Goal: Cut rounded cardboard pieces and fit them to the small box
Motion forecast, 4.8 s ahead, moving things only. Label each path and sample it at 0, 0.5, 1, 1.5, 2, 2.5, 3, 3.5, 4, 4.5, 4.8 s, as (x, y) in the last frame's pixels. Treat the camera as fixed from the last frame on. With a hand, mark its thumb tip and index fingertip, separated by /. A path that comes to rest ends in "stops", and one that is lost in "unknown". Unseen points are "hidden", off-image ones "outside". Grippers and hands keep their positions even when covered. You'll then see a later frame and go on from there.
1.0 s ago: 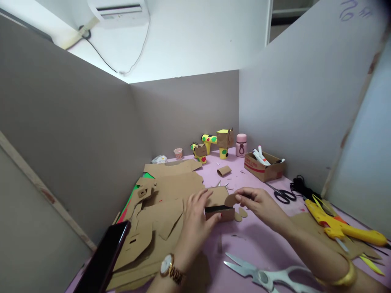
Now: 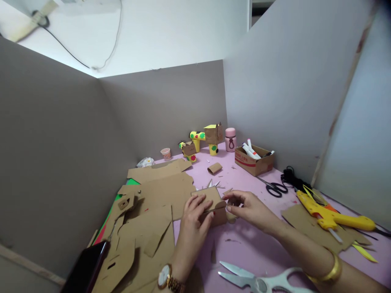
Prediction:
small oval cardboard piece: (221, 205) (220, 206) (222, 209) (222, 206) (222, 204) outside outside outside outside outside outside
cardboard piece with one curved edge: (190, 290) (190, 290) (190, 290) (190, 290) (190, 290) (190, 290) outside outside outside outside outside
left hand: (210, 212)/(213, 203) (211, 213)/(213, 203) (179, 259)/(183, 250) outside/(189, 280) (222, 206)/(228, 208) (158, 288)/outside outside outside outside outside outside
right hand: (228, 208)/(221, 200) (214, 212)/(208, 185) (218, 215)/(211, 185) (215, 211)/(209, 187) (214, 206)/(208, 186) (209, 261)/(200, 251) outside outside outside outside outside

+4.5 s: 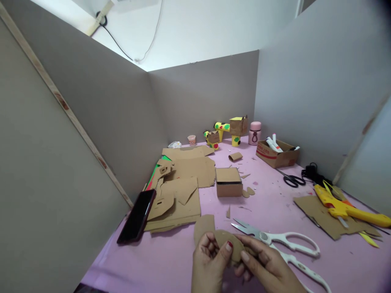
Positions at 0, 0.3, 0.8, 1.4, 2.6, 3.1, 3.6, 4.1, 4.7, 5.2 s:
small oval cardboard piece: (233, 250) (233, 252) (233, 252) (235, 252) (238, 253) (238, 254) (234, 254) (239, 256) stops
cardboard piece with one curved edge: (224, 238) (223, 239) (225, 240) (226, 239) (230, 242) (230, 252) (243, 270) (229, 248) stops
left hand: (232, 242)/(227, 245) (233, 245)/(227, 245) (233, 245)/(225, 250) (234, 250)/(229, 248) (242, 260)/(224, 231) (244, 269)/(226, 234) (240, 263)/(226, 236) (244, 270)/(219, 231) (243, 269)/(227, 238) (245, 274)/(225, 238)
right hand: (241, 253)/(228, 239) (240, 258)/(230, 240) (241, 260)/(229, 242) (242, 263)/(232, 240) (243, 254)/(241, 259) (243, 257)/(241, 258) (244, 256)/(239, 261) (242, 256)/(241, 260) (242, 257)/(240, 262) (240, 257)/(241, 263)

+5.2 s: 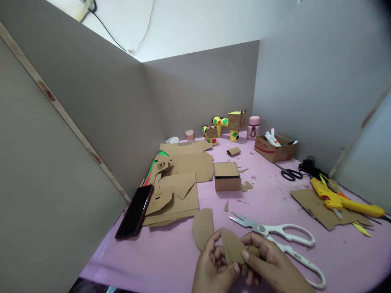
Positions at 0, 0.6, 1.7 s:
left hand: (243, 265)/(223, 231) (239, 264)/(230, 238) (235, 254)/(232, 257)
right hand: (238, 249)/(238, 254) (240, 248)/(240, 253) (237, 261)/(240, 270)

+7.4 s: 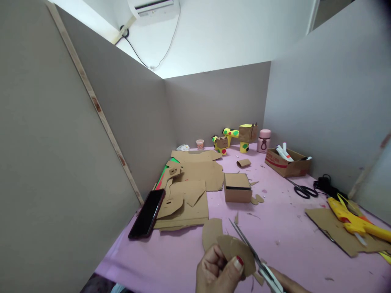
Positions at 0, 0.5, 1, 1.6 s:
white-handled scissors: hidden hidden (273, 227) (255, 230)
small oval cardboard piece: hidden hidden (258, 275) (263, 286)
cardboard piece with one curved edge: hidden hidden (244, 257) (255, 267)

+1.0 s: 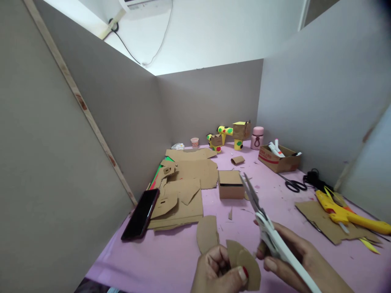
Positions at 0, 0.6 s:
white-handled scissors: (264, 222) (247, 226)
small oval cardboard piece: (249, 269) (254, 279)
cardboard piece with one curved edge: (235, 252) (247, 262)
left hand: (249, 272)/(237, 274) (254, 288)/(243, 277)
right hand: (264, 258)/(252, 226) (257, 273)/(238, 230)

